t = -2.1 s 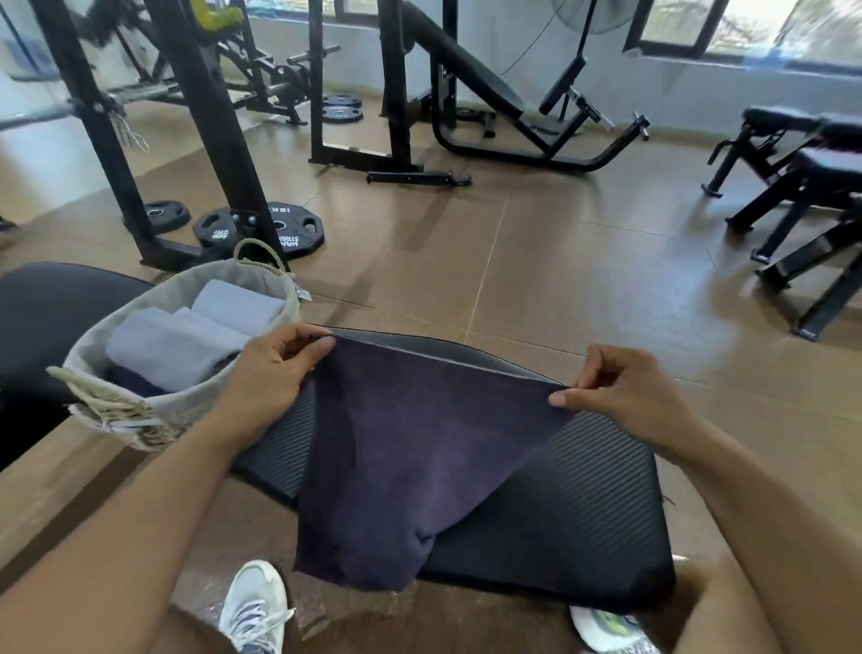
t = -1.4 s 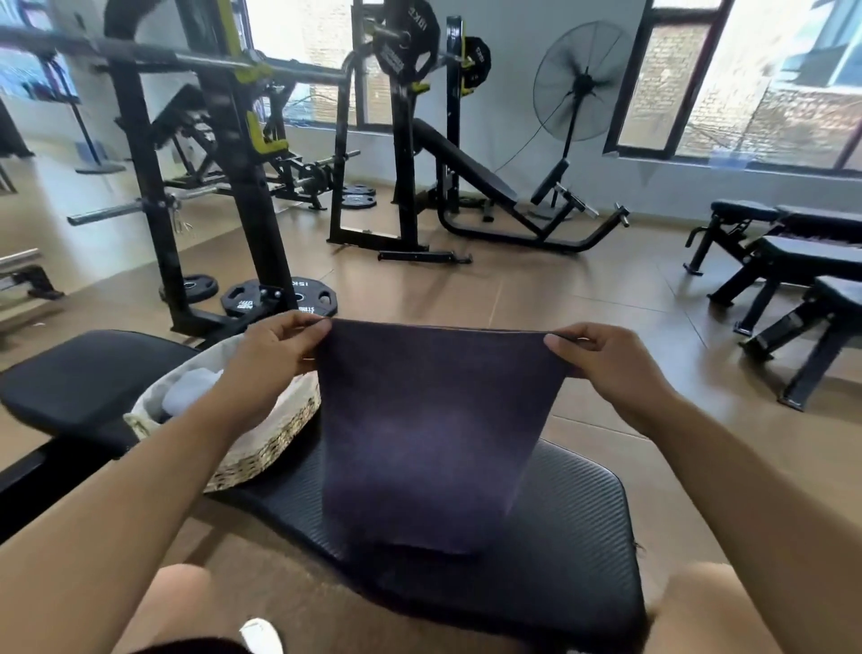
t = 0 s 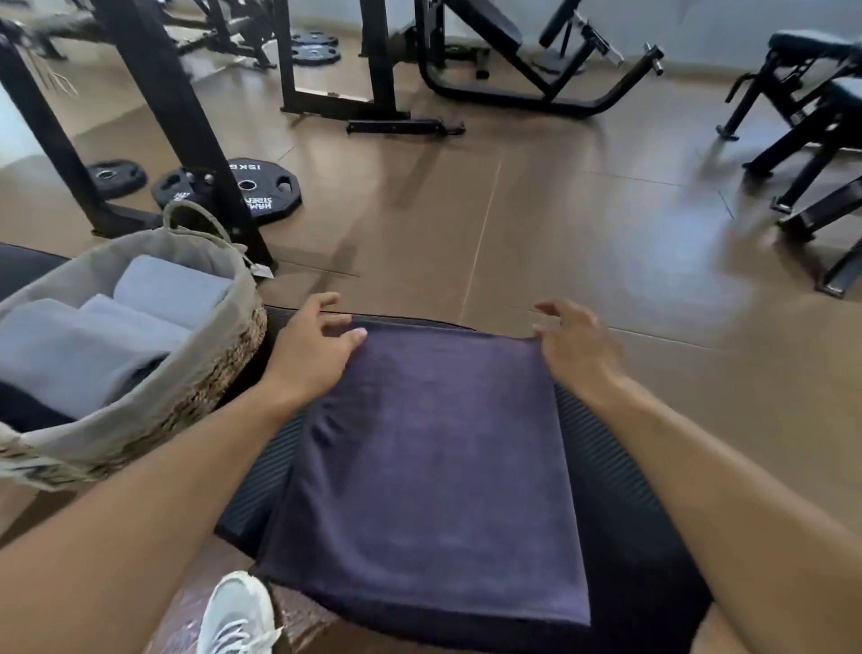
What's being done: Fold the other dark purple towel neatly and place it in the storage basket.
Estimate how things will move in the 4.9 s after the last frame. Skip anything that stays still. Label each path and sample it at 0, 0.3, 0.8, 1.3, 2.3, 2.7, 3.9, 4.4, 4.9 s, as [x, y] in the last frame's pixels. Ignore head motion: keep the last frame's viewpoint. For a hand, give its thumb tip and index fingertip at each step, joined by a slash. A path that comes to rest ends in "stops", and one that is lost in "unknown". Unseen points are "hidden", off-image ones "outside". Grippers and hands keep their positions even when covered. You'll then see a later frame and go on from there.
dark purple towel: [438, 465] [438, 467] [452, 458] [440, 438] [504, 449] [473, 450] [483, 458] [483, 466] [482, 423]
left hand: [360, 332]/[343, 302] [402, 408]/[378, 363] [408, 490]/[385, 412] [562, 612]/[544, 490] [537, 499]/[560, 536] [378, 416]/[423, 446] [360, 410]/[352, 412] [370, 444]/[344, 426] [384, 391]/[340, 377]
right hand: [538, 325]/[532, 309] [459, 392]/[462, 350] [516, 341]/[530, 354] [534, 326]/[543, 328] [678, 402]/[656, 394] [619, 430]/[629, 429] [568, 400]/[579, 393] [557, 406]/[582, 397] [618, 386]/[629, 367]

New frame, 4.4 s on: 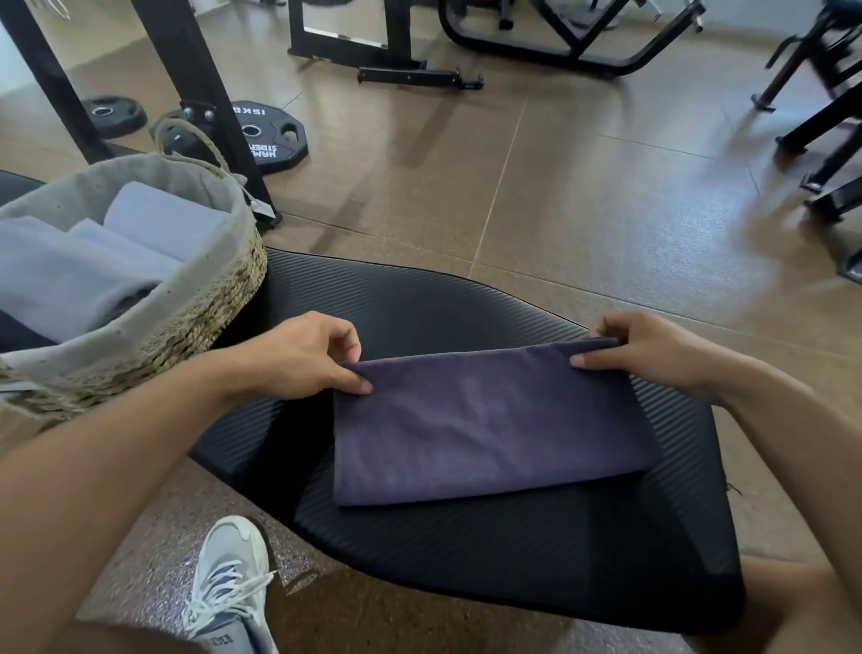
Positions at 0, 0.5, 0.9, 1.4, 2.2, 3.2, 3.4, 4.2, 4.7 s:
dark purple towel: [488, 422] [492, 373] [482, 379] [483, 409] [483, 409] [562, 409] [524, 417] [474, 440] [473, 395]
left hand: [371, 393]/[344, 372] [389, 333]/[342, 315] [337, 417]/[340, 387] [408, 379]/[370, 385] [466, 431]/[437, 335] [448, 413]/[428, 333] [402, 347]/[395, 328] [394, 370]/[396, 356] [434, 348]/[411, 357]
right hand: [569, 365]/[597, 358] [647, 337]/[656, 322] [631, 425]/[646, 401] [579, 410]/[579, 403] [529, 401]/[532, 342] [633, 315]/[638, 311] [554, 331]/[568, 321] [413, 365]/[414, 358] [407, 522]/[429, 457]

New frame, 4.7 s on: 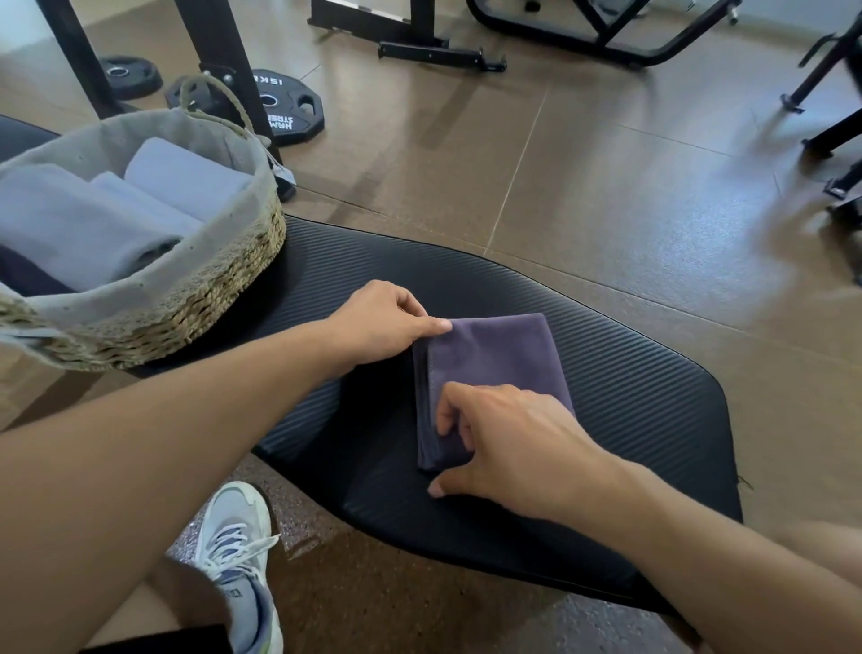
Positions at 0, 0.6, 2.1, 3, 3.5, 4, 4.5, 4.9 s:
dark purple towel: [492, 371] [488, 366] [468, 377] [465, 394] [464, 409] [506, 394] [483, 381] [438, 385]
left hand: [452, 323]/[429, 332] [450, 318]/[423, 341] [423, 381]/[435, 341] [372, 365]/[400, 380] [422, 416]/[419, 390] [505, 447]/[494, 374] [474, 338]/[461, 317] [424, 333]/[417, 320]
right hand: [420, 490]/[445, 429] [452, 441]/[460, 435] [517, 385]/[515, 344] [552, 388]/[519, 392] [498, 439]/[501, 393] [537, 372]/[563, 305] [473, 346]/[473, 278] [440, 354]/[423, 296]

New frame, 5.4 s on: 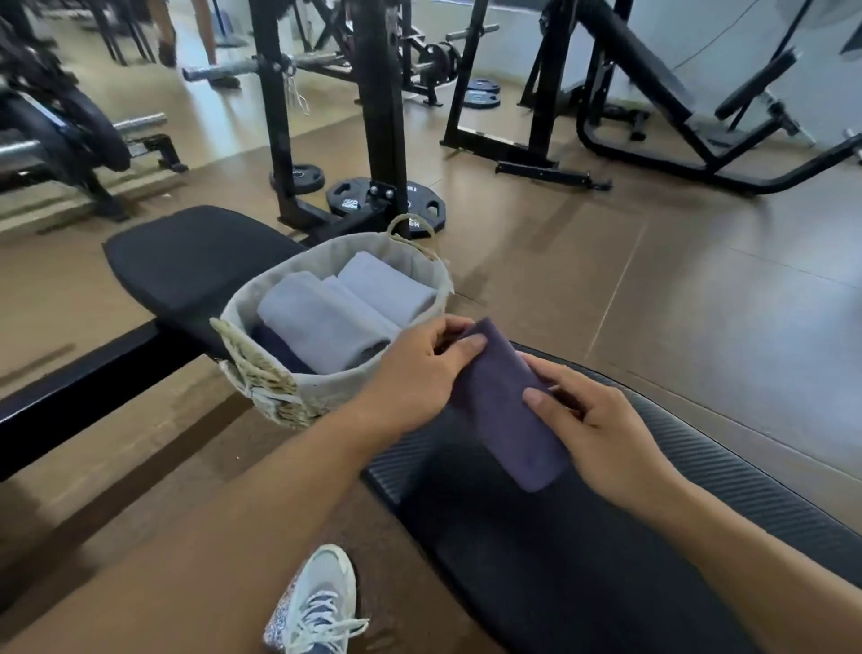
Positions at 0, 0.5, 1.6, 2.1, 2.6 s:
dark purple towel: [508, 405] [373, 264] [351, 287] [348, 281] [356, 283]
left hand: [480, 335]/[486, 331] [382, 337]/[319, 287] [365, 339]/[317, 288] [383, 327]/[313, 284] [377, 328]/[315, 281]
right hand: [528, 393]/[510, 356] [394, 238]/[382, 236] [360, 298]/[351, 270] [363, 277]/[360, 261] [380, 287]/[372, 279]

